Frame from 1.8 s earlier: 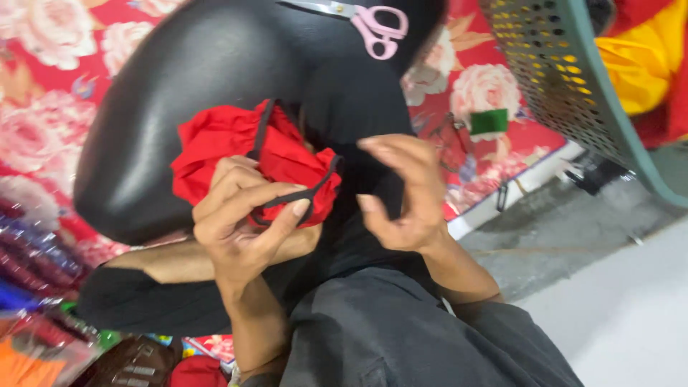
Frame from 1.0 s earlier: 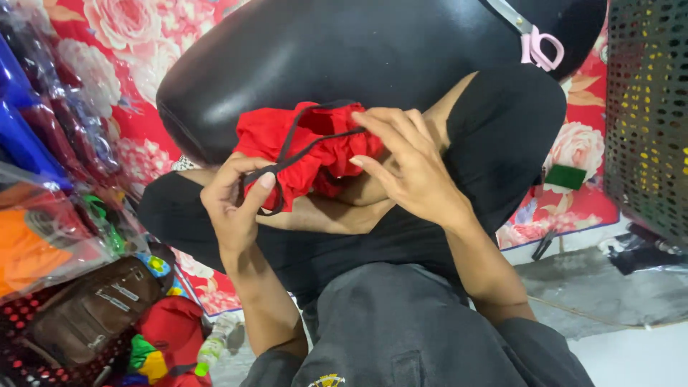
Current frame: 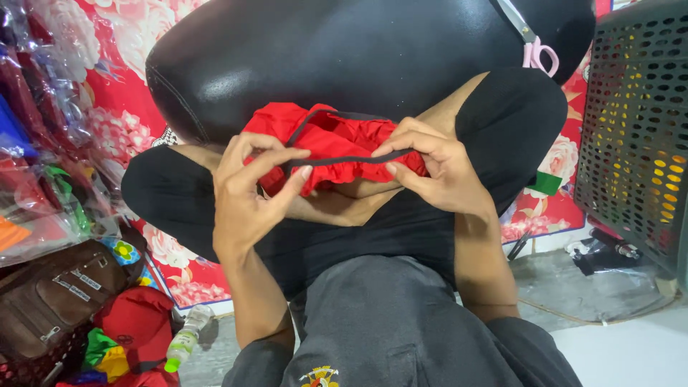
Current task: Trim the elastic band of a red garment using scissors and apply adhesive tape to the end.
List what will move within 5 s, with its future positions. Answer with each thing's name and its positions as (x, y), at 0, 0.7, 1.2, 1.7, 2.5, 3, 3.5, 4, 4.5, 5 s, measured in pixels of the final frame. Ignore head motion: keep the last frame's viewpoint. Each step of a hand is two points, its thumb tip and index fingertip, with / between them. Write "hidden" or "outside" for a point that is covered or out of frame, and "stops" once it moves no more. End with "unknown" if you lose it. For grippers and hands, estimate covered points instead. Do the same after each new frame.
red garment with dark elastic trim: (328, 147) (342, 139) (323, 152) (324, 154) (331, 144) (337, 153) (328, 150) (344, 169) (355, 162) (355, 151)
left hand: (309, 167)/(306, 152) (293, 161)/(303, 165) (296, 156)/(291, 153) (336, 180)/(334, 175) (279, 166)/(299, 169) (322, 167)/(324, 179) (364, 184)/(362, 176) (318, 185)/(315, 183) (333, 184)/(339, 175) (286, 182)/(314, 173)
right hand: (381, 164)/(377, 155) (419, 141)/(415, 157) (370, 165)/(374, 179) (390, 175)/(380, 169) (430, 152)/(428, 162) (398, 159)/(401, 171) (412, 159)/(391, 150) (394, 185)/(399, 171) (409, 184)/(407, 176) (430, 164)/(434, 172)

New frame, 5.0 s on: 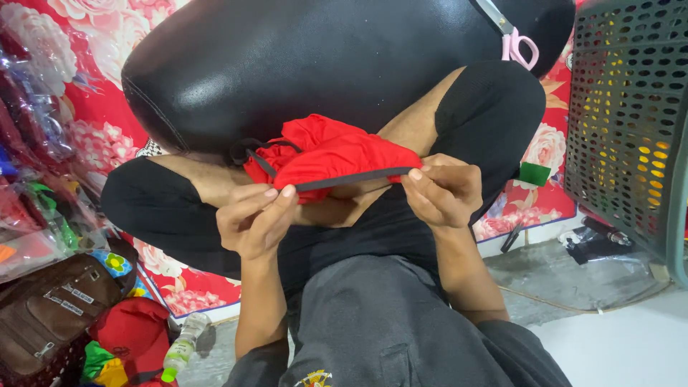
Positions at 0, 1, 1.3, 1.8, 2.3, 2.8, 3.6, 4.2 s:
red garment with dark elastic trim: (328, 158) (323, 153) (329, 155) (343, 134) (349, 123) (353, 125) (341, 131) (334, 133)
small green patch: (533, 174) (533, 174) (533, 174) (533, 174) (533, 174) (534, 178) (471, 148) (453, 157)
left hand: (257, 194)/(285, 183) (310, 188)/(305, 202) (317, 167)/(325, 186) (334, 190)/(325, 163) (344, 145)/(344, 133) (356, 151)/(354, 134) (364, 154)/(369, 143) (370, 153)/(373, 143)
right hand: (406, 167)/(410, 174) (383, 175)/(392, 182) (388, 188)/(388, 193) (411, 137)/(413, 125) (557, 162)/(572, 162) (527, 174)/(544, 172) (472, 149)/(518, 125) (430, 164)/(450, 157)

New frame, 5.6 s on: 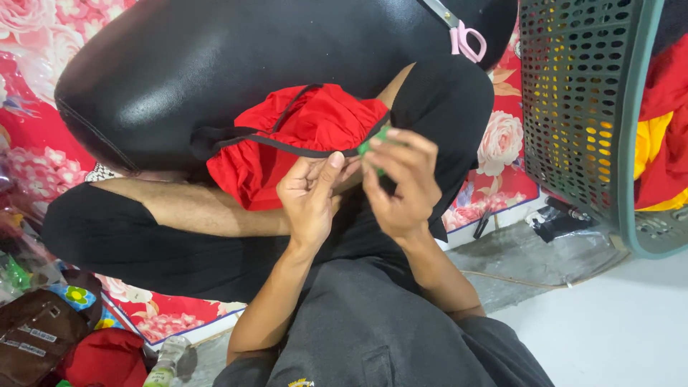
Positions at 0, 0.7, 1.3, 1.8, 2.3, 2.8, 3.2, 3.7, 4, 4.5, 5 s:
red garment with dark elastic trim: (292, 140) (295, 140) (292, 140) (293, 139) (296, 139) (297, 138) (295, 138) (292, 138) (287, 140) (273, 172) (278, 184)
small green patch: (373, 145) (372, 148) (399, 139) (322, 203) (386, 148) (363, 150) (373, 140) (493, 142) stops
left hand: (338, 156)/(337, 146) (337, 160)/(338, 150) (338, 157)/(341, 147) (327, 158)/(346, 157) (318, 158)/(335, 146) (316, 167)/(328, 161) (313, 162)/(328, 160) (293, 169)/(302, 153) (285, 182)/(281, 164) (256, 185)/(266, 177) (232, 180)/(237, 200)
right hand: (363, 156)/(367, 153) (359, 161)/(364, 159) (397, 148)/(399, 141) (326, 215)/(329, 208) (384, 161)/(389, 158) (356, 164)/(360, 159) (376, 145)/(377, 150) (521, 137)/(535, 136) (343, 159)/(361, 128) (304, 171)/(305, 164) (338, 156)/(342, 179)

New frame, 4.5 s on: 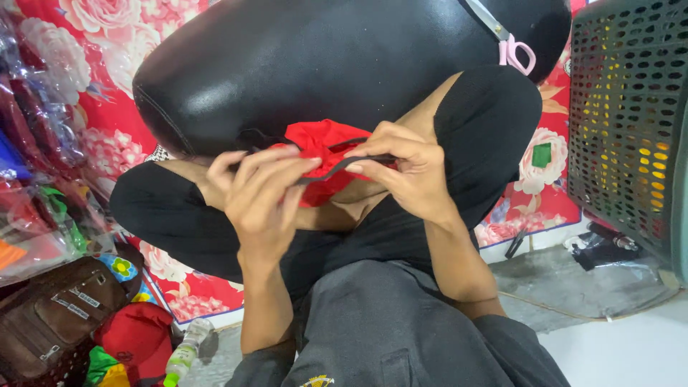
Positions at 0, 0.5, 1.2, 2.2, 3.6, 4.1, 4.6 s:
red garment with dark elastic trim: (320, 159) (321, 174) (323, 167) (331, 149) (332, 154) (325, 151) (315, 151)
left hand: (305, 169)/(315, 162) (280, 166)/(282, 186) (293, 173)/(309, 165) (254, 177)/(280, 163) (271, 164)/(281, 155) (335, 169)/(332, 151) (255, 159)/(260, 147)
right hand: (349, 162)/(350, 155) (379, 153)/(380, 175) (359, 173)/(350, 157) (419, 160)/(410, 168) (395, 143)/(385, 138) (369, 163)/(379, 157) (354, 157)/(351, 154)

